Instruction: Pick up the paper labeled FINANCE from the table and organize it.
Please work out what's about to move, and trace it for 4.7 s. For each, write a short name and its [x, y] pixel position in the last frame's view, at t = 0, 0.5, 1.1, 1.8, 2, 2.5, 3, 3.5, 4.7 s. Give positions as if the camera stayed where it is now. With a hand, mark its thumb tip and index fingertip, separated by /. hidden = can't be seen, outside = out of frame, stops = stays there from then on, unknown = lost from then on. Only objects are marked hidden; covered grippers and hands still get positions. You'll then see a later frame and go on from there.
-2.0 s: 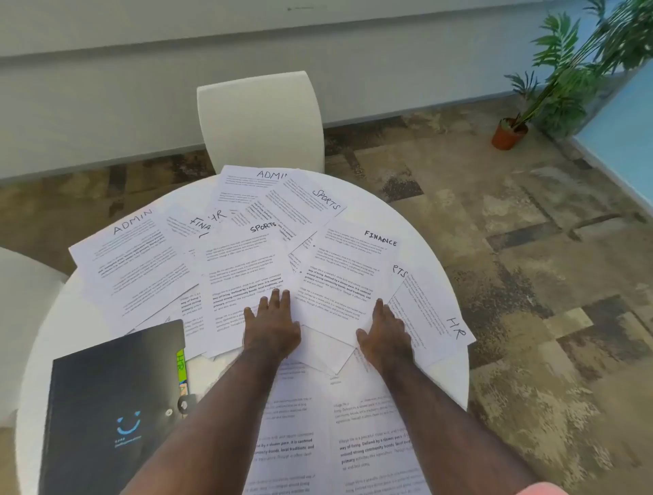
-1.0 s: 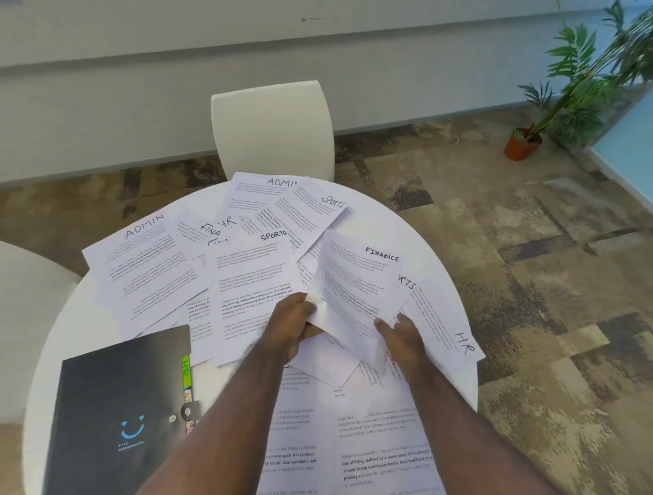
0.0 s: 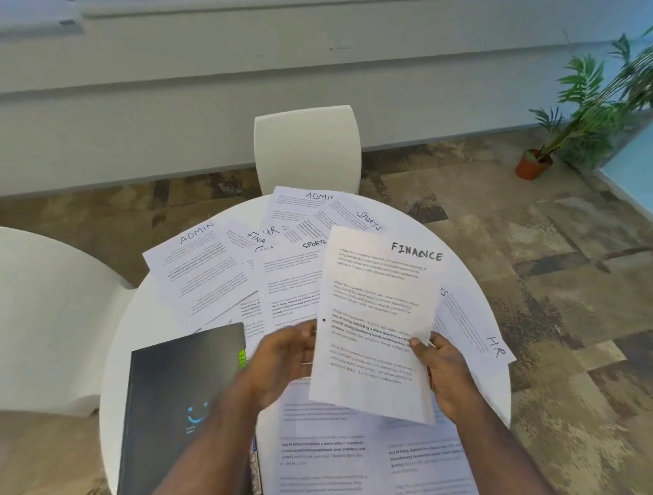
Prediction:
FINANCE sheet with bold heading: [375, 322] [296, 369] [240, 371] [236, 370] [236, 372] [231, 373] [229, 376] [211, 379] [180, 397]
FINANCE sheet: [260, 253] [260, 253] [260, 253] [260, 253] [260, 253] [260, 253] [260, 253] [260, 253] [265, 293]
SPORTS sheet with small bold heading: [292, 284] [292, 284] [292, 284] [300, 292] [302, 293] [302, 293] [309, 290] [379, 307] [385, 298]
left hand: [312, 335]/[337, 331] [242, 363]/[252, 356] [187, 376]/[193, 363] [183, 376]/[187, 364] [182, 379]/[187, 367] [178, 380]/[184, 366] [175, 381]/[181, 368] [156, 388]/[163, 375] [125, 408]/[132, 395]
right hand: [411, 342]/[408, 333] [337, 356]/[335, 352] [314, 326]/[348, 302] [306, 322]/[346, 298] [308, 325]/[346, 298] [309, 327]/[346, 294] [339, 312]/[353, 296] [410, 332]/[433, 315] [296, 325]/[294, 327]

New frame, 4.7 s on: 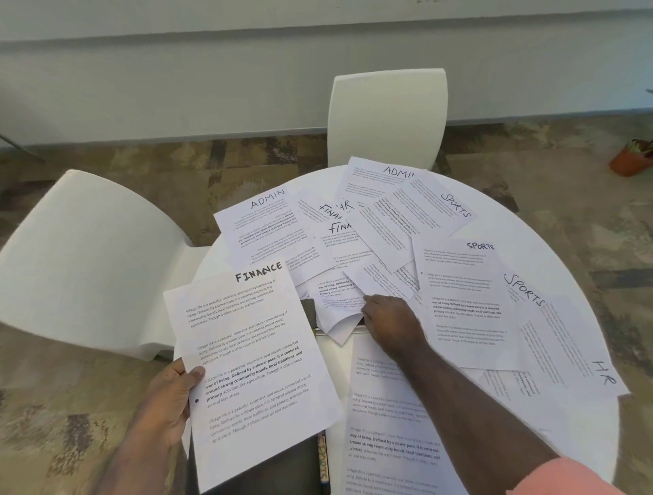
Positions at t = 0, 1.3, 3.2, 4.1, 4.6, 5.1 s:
FINANCE sheet with bold heading: [252, 369] [305, 440] hidden hidden hidden hidden
FINANCE sheet: [342, 274] [326, 369] hidden hidden hidden hidden
left hand: [201, 371]/[207, 360] [256, 354]/[284, 372] unknown
right hand: [374, 314]/[371, 315] [345, 445]/[347, 438] unknown

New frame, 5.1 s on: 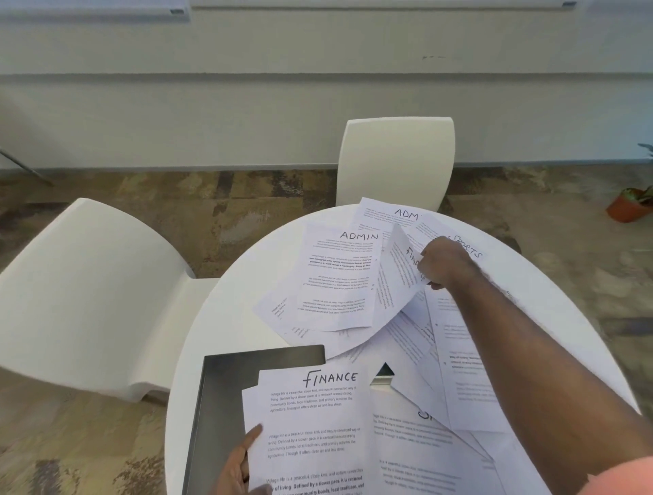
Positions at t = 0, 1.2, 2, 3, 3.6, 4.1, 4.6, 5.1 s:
FINANCE sheet: hidden [302, 485] [298, 394] hidden hidden hidden hidden [326, 372]

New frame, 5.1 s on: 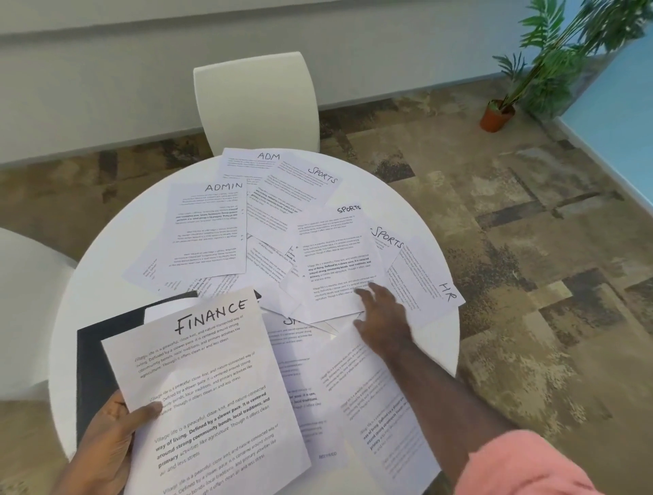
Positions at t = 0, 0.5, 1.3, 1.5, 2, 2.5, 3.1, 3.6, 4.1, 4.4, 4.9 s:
FINANCE sheet: [173, 306] [176, 313] [181, 311] [182, 312] [180, 317] [186, 311] [173, 301] [140, 315] [117, 339] [109, 338] [116, 331]
FINANCE sheet: [209, 400] [211, 402] [218, 396] [217, 395] [214, 394] [219, 388] [204, 382] [171, 397] [146, 416] [137, 415] [144, 409]
SPORTS sheet with small bold heading: [338, 262] [339, 261] [337, 258] [337, 257] [336, 255] [348, 253] [389, 266] [376, 268] stops
SPORTS sheet with large heading: [385, 246] [385, 246] [385, 246] [385, 246] [380, 240] [372, 225] [419, 249] [408, 245] stops
left hand: [162, 413]/[161, 382] [164, 419]/[163, 387] [169, 417]/[171, 382] [171, 417]/[173, 381] [166, 425]/[170, 387] [171, 416]/[176, 381] [163, 409]/[164, 374] [122, 433]/[122, 395] [94, 460]/[97, 415] [86, 457]/[93, 417] [93, 451]/[101, 414]
right hand: [351, 321]/[355, 285] [337, 309]/[319, 278] [305, 315]/[302, 276] [292, 306]/[283, 265] [291, 295]/[292, 267] [323, 280]/[316, 259] [355, 287]/[352, 264] [268, 296]/[265, 270] [239, 300]/[212, 286] [227, 296]/[220, 290] [254, 265]/[243, 263]

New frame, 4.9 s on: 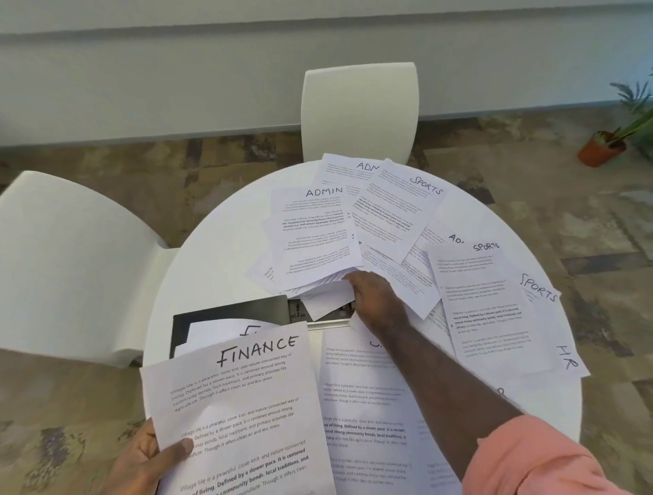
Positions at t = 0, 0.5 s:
right hand: [359, 284]/[346, 280] [372, 296]/[359, 283]

